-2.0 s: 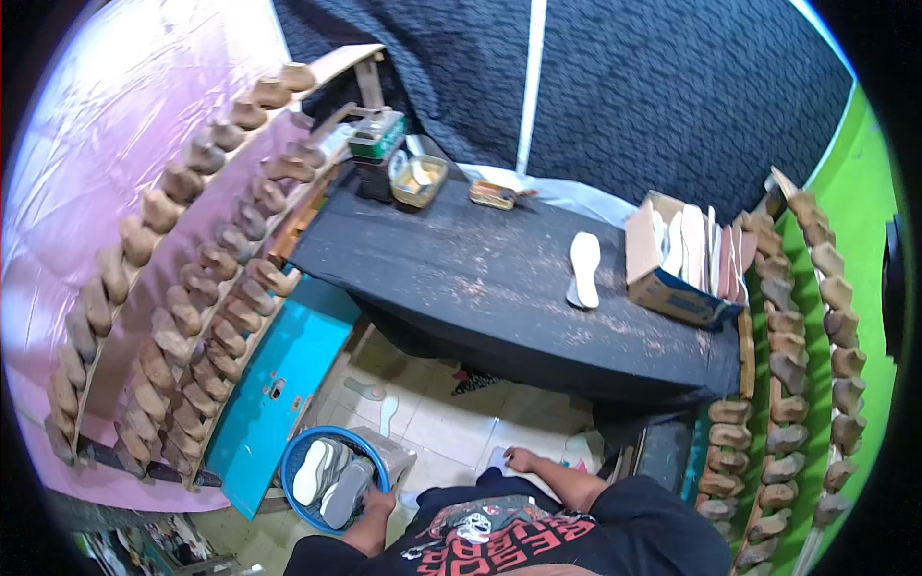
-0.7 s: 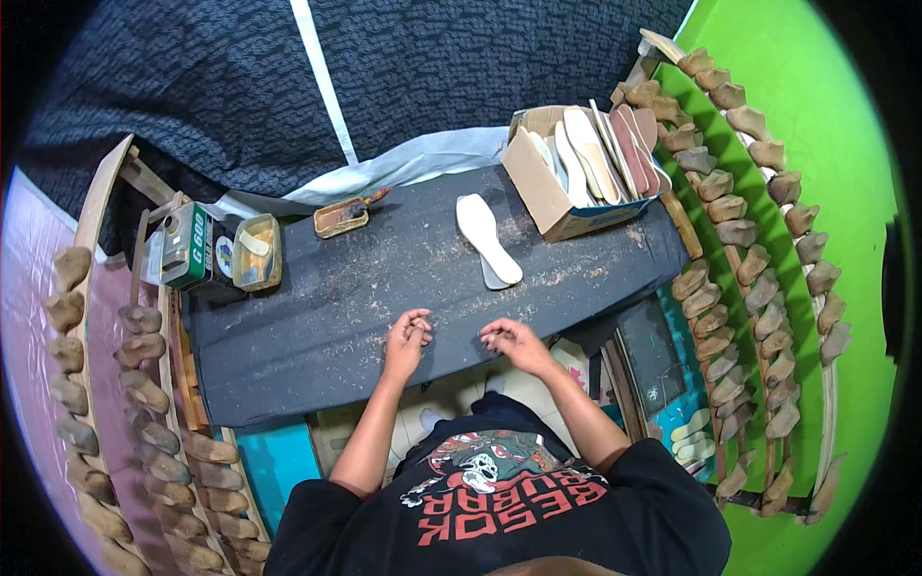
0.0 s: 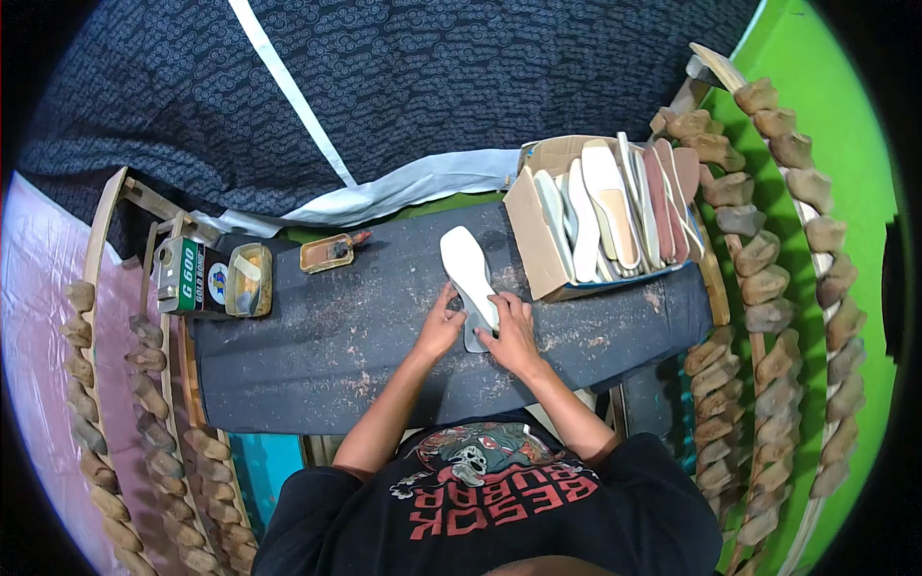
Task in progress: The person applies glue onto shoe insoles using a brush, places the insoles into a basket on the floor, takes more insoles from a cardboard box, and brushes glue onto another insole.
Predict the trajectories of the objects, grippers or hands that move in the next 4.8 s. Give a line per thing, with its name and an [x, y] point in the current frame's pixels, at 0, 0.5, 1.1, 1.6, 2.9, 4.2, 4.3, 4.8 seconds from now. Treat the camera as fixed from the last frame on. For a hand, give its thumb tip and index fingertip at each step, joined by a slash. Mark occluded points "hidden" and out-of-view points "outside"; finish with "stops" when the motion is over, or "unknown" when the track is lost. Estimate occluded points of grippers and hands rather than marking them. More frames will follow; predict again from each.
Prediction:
white insole with brown underside: [471, 276] [471, 276] [435, 292] [399, 303] [348, 336] [384, 302] stops
glue brush: [349, 243] [349, 243] [349, 243] [349, 243] [311, 252] [385, 233] [390, 267] [379, 233]
left hand: [464, 314]/[447, 282] [464, 318]/[456, 289] [426, 291]/[432, 272] [398, 307]/[388, 282] [330, 335]/[342, 314] [362, 298]/[376, 272] [360, 296]/[377, 270] [354, 303]/[378, 270]
right hand: [485, 330]/[495, 299] [477, 326]/[489, 288] [446, 338]/[457, 311] [439, 290]/[445, 268] [312, 249]/[312, 243] [392, 226]/[393, 219] [397, 268]/[392, 255] [390, 237]/[385, 225]

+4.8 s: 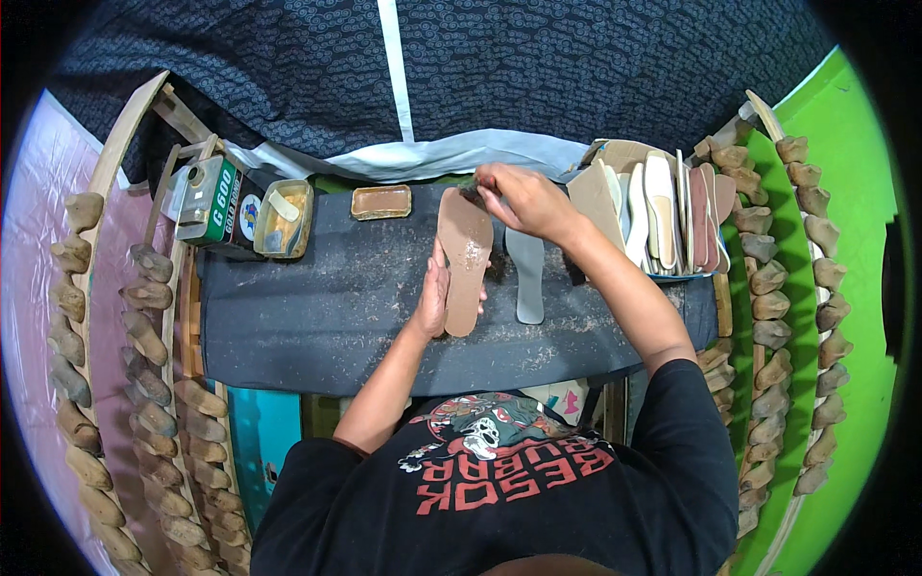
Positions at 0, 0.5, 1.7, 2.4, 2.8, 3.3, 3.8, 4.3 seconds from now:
white insole with brown underside: [465, 261] [463, 259] [376, 304] [448, 266] [459, 262] [436, 251] stops
glue brush: [480, 189] [476, 182] [388, 184] [451, 191] [462, 187] [451, 248] [456, 270] [462, 268]
left hand: [429, 256]/[446, 228] [412, 257]/[444, 229] [364, 310]/[377, 290] [431, 264]/[436, 240] [441, 262]/[449, 239] [418, 257]/[428, 232] stops
right hand: [487, 195]/[486, 183] [478, 187]/[474, 174] [390, 172]/[395, 168] [463, 194]/[457, 176] [470, 189]/[465, 173] [464, 259]/[454, 248] [471, 276]/[457, 263] [473, 278]/[465, 266]

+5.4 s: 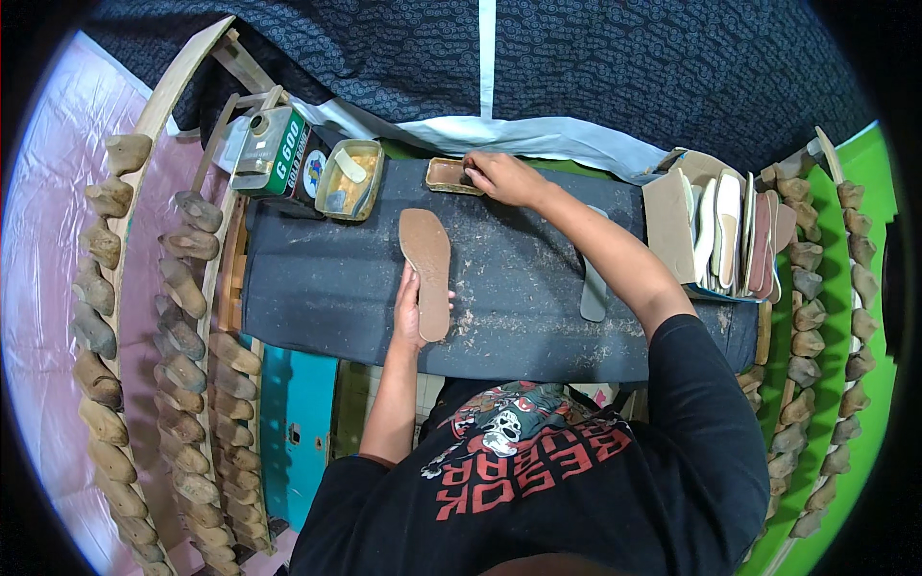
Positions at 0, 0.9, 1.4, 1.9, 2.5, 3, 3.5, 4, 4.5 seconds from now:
white insole with brown underside: [429, 272] [486, 202] [513, 195] [520, 198] [526, 207] [519, 204] [506, 196] [515, 197] [529, 198]
glue brush: [473, 171] [535, 197] [549, 243] [551, 217] [548, 197] [539, 210] [519, 276] [529, 268] [570, 240]
left hand: [418, 273]/[418, 252] [471, 198]/[481, 172] [489, 185]/[497, 161] [496, 189]/[503, 166] [512, 198]/[525, 174] [503, 196]/[516, 168] [488, 195]/[503, 174] [494, 195]/[509, 170] [511, 192]/[521, 163]
right hand: [470, 170]/[470, 164] [556, 180]/[544, 175] [555, 251]/[551, 235] [552, 229]/[557, 212] [550, 204]/[556, 190] [542, 212]/[547, 195] [522, 283]/[525, 269] [531, 280]/[536, 264] [575, 245]/[576, 229]

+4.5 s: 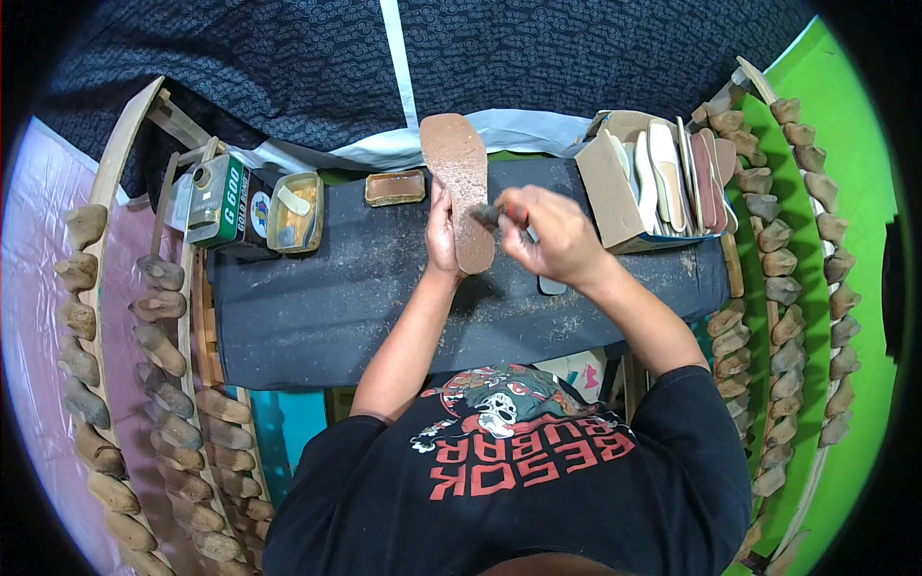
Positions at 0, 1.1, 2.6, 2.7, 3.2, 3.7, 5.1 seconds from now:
white insole with brown underside: [462, 192] [457, 204] [430, 282] [440, 280] [465, 253] [466, 294] [387, 523]
glue brush: [500, 215] [480, 233] [420, 176] stops
left hand: [443, 190]/[448, 160] [416, 208]/[443, 179] [420, 287]/[434, 264] [429, 283]/[445, 263] [456, 265]/[453, 240] [395, 320]/[395, 297] [392, 537]/[389, 527]
right hand: [509, 221]/[505, 205] [487, 248]/[488, 229] [495, 218]/[475, 233] [506, 237]/[480, 250] [504, 264]/[468, 277] [499, 283]/[485, 304] [379, 479]/[389, 482]

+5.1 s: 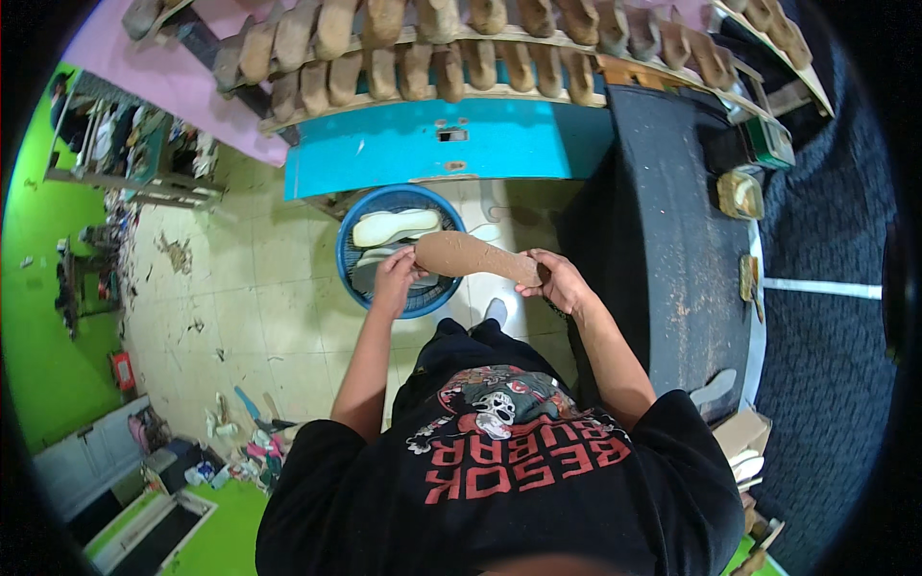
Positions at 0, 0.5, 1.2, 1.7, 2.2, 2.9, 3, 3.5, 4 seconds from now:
white insole with brown underside: [475, 258] [454, 290] [382, 228] [385, 224] [393, 222] stops
left hand: [412, 253]/[419, 248] [392, 290]/[404, 303] [356, 232]/[351, 226] [377, 242]/[364, 222] [391, 269]/[375, 231] [391, 274]/[386, 242] [391, 276]/[384, 246] [397, 271]/[396, 254] [439, 285]/[439, 269]
right hand: [535, 250]/[518, 258] [498, 271]/[486, 278] [433, 236]/[414, 223] [434, 233]/[421, 216] [430, 250]/[420, 221] [451, 277]/[452, 252] [474, 295]/[478, 271] [499, 333]/[511, 317] [527, 342]/[538, 326]

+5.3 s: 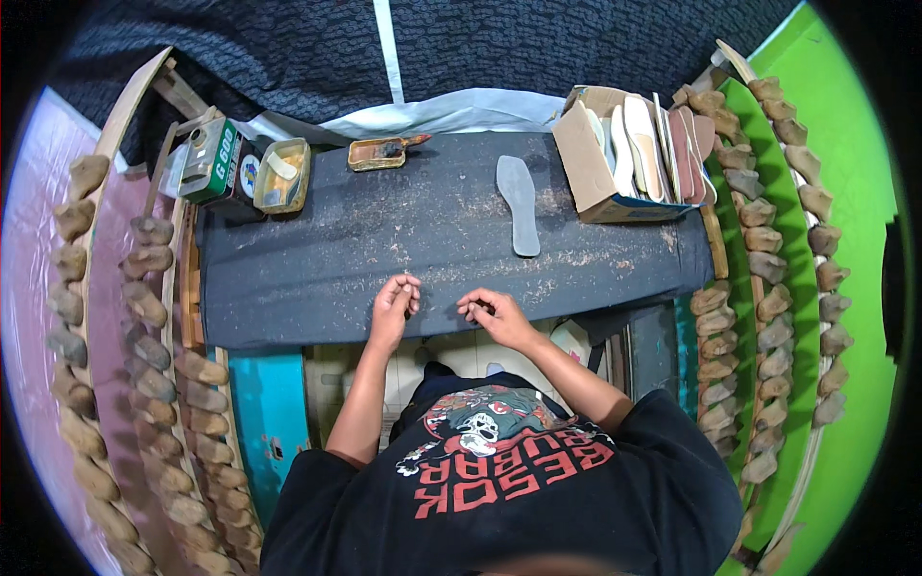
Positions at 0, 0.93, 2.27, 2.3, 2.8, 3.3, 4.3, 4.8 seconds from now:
gray insole with brown underside: [519, 203] [518, 202] [383, 226] [378, 231] [345, 263] [361, 247] [391, 238] [423, 221]
glue brush: [403, 144] [403, 144] [403, 144] [403, 144] [385, 139] [408, 138] [435, 140] [444, 159]
left hand: [410, 286]/[418, 283] [494, 205]/[479, 195] [372, 218]/[384, 206] [363, 219]/[378, 207] [321, 260]/[350, 239] [338, 243]/[365, 224] [363, 236]/[396, 224] [397, 215]/[432, 207]
right hand: [472, 306]/[462, 303] [519, 237]/[533, 213] [418, 227]/[419, 206] [417, 218]/[420, 199] [391, 132]/[390, 138] [415, 135]/[417, 140] [461, 127]/[449, 134] [456, 174]/[452, 159]

